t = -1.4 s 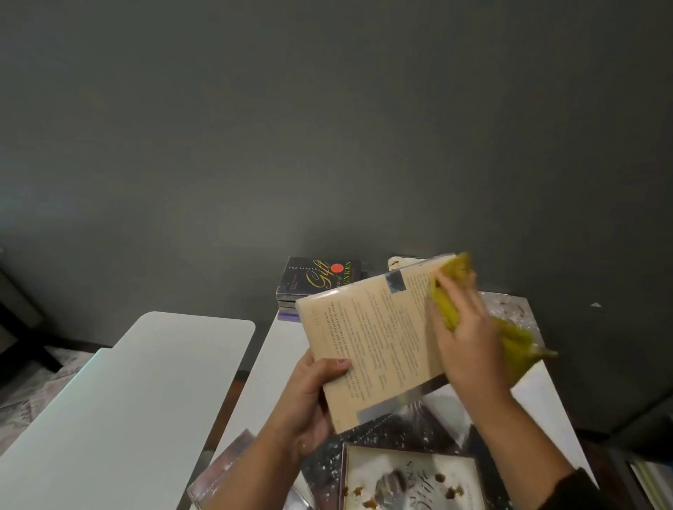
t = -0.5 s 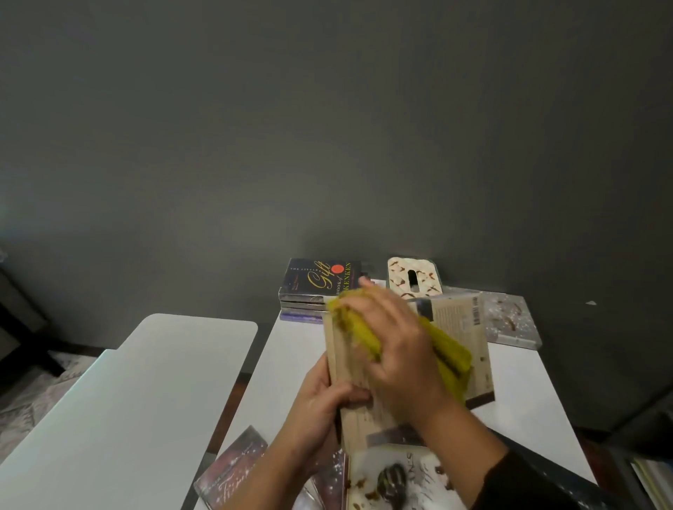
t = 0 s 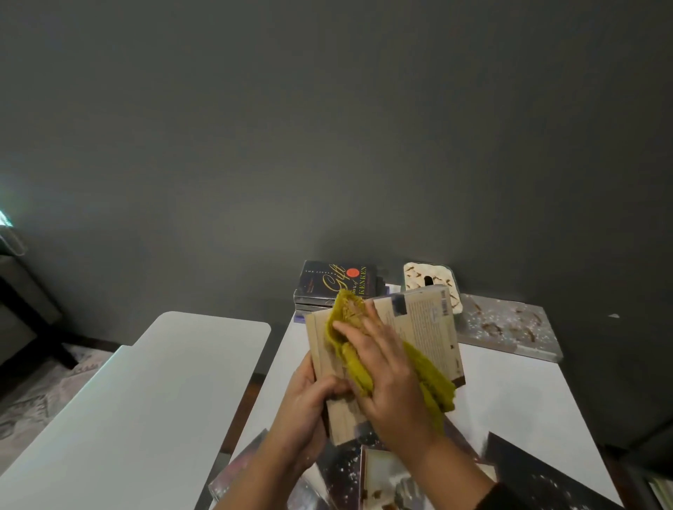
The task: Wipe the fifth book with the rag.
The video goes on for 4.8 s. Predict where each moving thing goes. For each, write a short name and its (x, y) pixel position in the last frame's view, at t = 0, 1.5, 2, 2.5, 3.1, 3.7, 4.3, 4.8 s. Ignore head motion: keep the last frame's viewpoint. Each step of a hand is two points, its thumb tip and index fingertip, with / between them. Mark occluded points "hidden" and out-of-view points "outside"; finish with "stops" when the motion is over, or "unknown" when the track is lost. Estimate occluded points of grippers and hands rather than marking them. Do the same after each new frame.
yellow-green rag: (405, 360) (409, 401) (408, 381) (392, 335) (385, 370) (391, 390) (395, 383) (397, 309)
Alistair MacLeod book with beige back cover: (386, 361) (316, 330) (319, 328) (321, 331) (321, 331) (321, 331) (318, 357) (333, 286)
black Little Gift Book of KenKen: (335, 281) (335, 281) (335, 281) (338, 281) (329, 334) (328, 351) (329, 345) (340, 270)
left hand: (351, 389)/(356, 346) (283, 340)/(293, 337) (280, 349)/(280, 346) (303, 289)/(300, 296) (291, 355)/(281, 356) (292, 363)/(280, 366) (295, 349)/(284, 352) (298, 282)/(294, 276)
right hand: (337, 361)/(335, 319) (388, 371)/(382, 348) (384, 341)/(381, 325) (364, 304)/(371, 295) (361, 359)/(379, 356) (362, 376)/(381, 363) (366, 355)/(371, 373) (379, 279)/(380, 287)

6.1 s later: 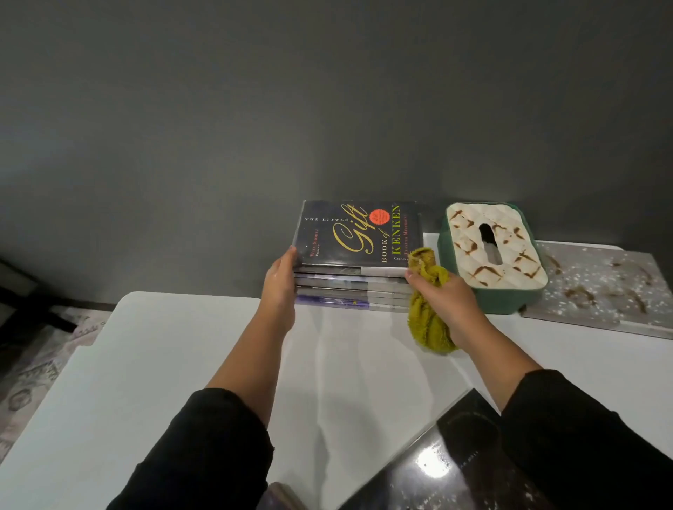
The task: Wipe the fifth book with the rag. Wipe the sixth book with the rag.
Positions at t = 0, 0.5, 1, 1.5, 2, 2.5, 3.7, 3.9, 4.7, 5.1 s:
yellow-green rag: (426, 305) (422, 310) (421, 312) (479, 339) (669, 368) outside outside outside outside outside
black Little Gift Book of KenKen: (359, 236) (357, 236) (357, 234) (341, 227) stops
plain gray hardcover book: (602, 286) (602, 286) (602, 286) (602, 286) (602, 286) (602, 286) outside outside (530, 355) (446, 359)
left hand: (299, 245)/(308, 256) (299, 290)/(299, 278) (302, 291)/(296, 280) (346, 300)/(328, 278) (481, 335)/(468, 310) (563, 330)/(530, 307) (623, 289)/(613, 278) (608, 271)/(615, 257) (406, 330)/(472, 300) (394, 352)/(447, 312)
right hand: (405, 267)/(414, 278) (402, 283)/(413, 281) (400, 286)/(416, 276) (467, 293)/(504, 278) (667, 322)/outside outside outside outside outside outside

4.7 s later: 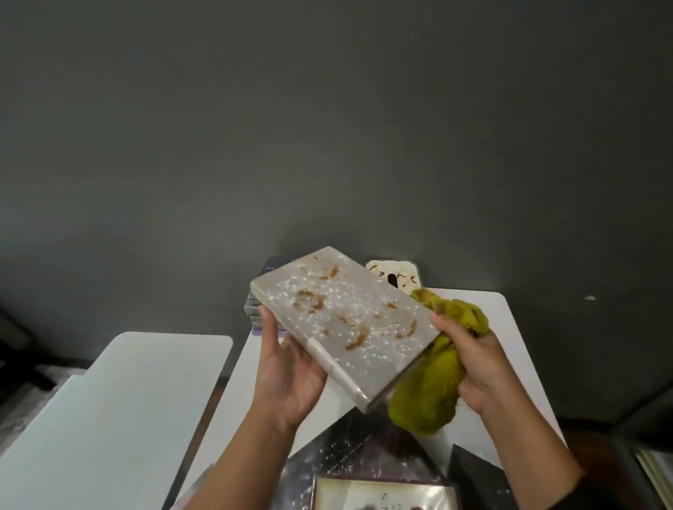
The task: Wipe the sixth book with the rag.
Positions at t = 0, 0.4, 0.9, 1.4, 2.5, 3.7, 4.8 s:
yellow-green rag: (437, 363) (419, 373) (303, 405) (330, 431) (334, 454) (384, 410) (378, 406)
plain gray hardcover book: (345, 321) (303, 323) (296, 333) (298, 334) (297, 346) (309, 358) (310, 364)
left hand: (272, 299)/(324, 297) (268, 312)/(308, 302) (270, 324)/(313, 315) (277, 328)/(316, 319) (281, 347)/(315, 340) (272, 346)/(327, 343) (272, 351)/(326, 344)
right hand: (427, 315)/(425, 308) (420, 325)/(416, 298) (276, 428)/(282, 381) (307, 415)/(294, 382) (300, 397)/(294, 369) (345, 331)/(348, 316) (332, 324)/(338, 313)

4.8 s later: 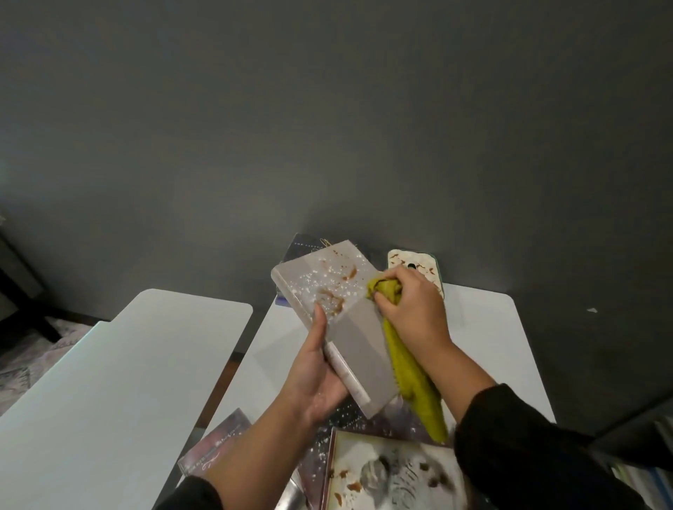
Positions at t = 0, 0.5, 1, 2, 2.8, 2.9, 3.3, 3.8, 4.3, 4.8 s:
yellow-green rag: (408, 363) (400, 376) (413, 371) (417, 359) (386, 389) (400, 386) (391, 378) (398, 370) (408, 351) (391, 318)
plain gray hardcover book: (350, 321) (359, 328) (360, 335) (376, 346) (372, 345) (372, 348) (378, 356) (387, 365) (382, 356) (395, 364)
left hand: (321, 304)/(365, 306) (325, 309)/(368, 315) (370, 376)/(370, 334) (371, 390)/(381, 342) (369, 388)/(378, 337) (368, 393)/(379, 342) (371, 401)/(384, 350) (372, 408)/(388, 357) (365, 398)/(383, 351) (374, 405)/(395, 358)
right hand: (373, 289)/(379, 281) (366, 302)/(371, 292) (378, 304)/(380, 295) (391, 292)/(393, 281) (349, 338)/(352, 324) (364, 321)/(369, 308) (349, 332)/(350, 318) (363, 317)/(367, 307) (372, 313)/(377, 269) (379, 295)/(376, 272)

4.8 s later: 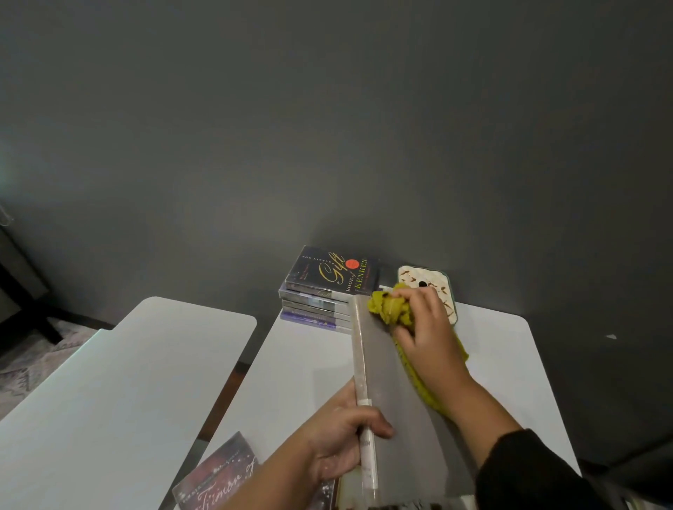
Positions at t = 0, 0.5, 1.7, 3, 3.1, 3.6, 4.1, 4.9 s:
yellow-green rag: (405, 347) (421, 356) (424, 352) (404, 398) (375, 419) (382, 388) (396, 392) (458, 369)
plain gray hardcover book: (410, 400) (410, 409) (403, 403) (360, 364) (359, 359) (342, 366) (357, 324) (393, 370)
left hand: (387, 447)/(410, 392) (384, 460)/(407, 399) (377, 451)/(397, 388) (334, 350)/(359, 354) (332, 350)/(361, 359) (312, 352)/(342, 354) (314, 328)/(347, 323) (353, 413)/(354, 361)
right hand: (393, 321)/(390, 296) (406, 302)/(413, 294) (421, 299)/(431, 289) (358, 393)/(363, 354) (314, 469)/(323, 403) (345, 415)/(355, 369) (381, 371)/(405, 337) (449, 318)/(476, 304)

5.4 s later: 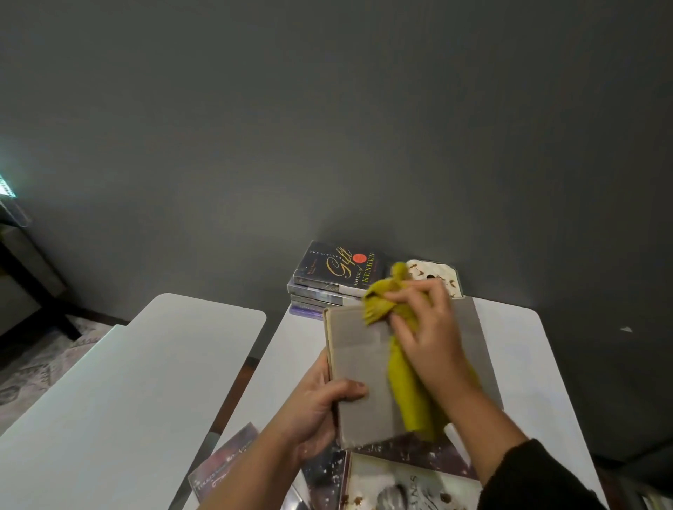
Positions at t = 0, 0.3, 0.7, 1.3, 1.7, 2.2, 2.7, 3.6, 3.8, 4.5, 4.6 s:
yellow-green rag: (407, 363) (373, 385) (432, 368) (446, 342) (417, 372) (379, 406) (395, 367) (395, 394) (397, 397) (420, 347) (413, 338)
plain gray hardcover book: (410, 368) (421, 367) (399, 357) (371, 334) (382, 346) (380, 376) (356, 343) (321, 353) (324, 357) (327, 364) (328, 365)
left hand: (372, 398)/(369, 346) (365, 400)/(375, 357) (355, 345)/(354, 329) (312, 330)/(327, 313) (327, 345)/(340, 327) (327, 374)/(338, 355) (314, 390)/(323, 335) (264, 349)/(269, 324) (269, 341)/(279, 331) (269, 353)/(278, 355) (267, 354)/(275, 353)
right hand: (392, 312)/(386, 298) (334, 352)/(325, 337) (428, 319)/(428, 314) (435, 326)/(439, 320) (401, 318)/(398, 313) (348, 353)/(345, 341) (437, 294)/(410, 298) (380, 365)/(381, 354) (379, 370)/(380, 355) (394, 317)/(399, 311) (391, 302)/(395, 302)

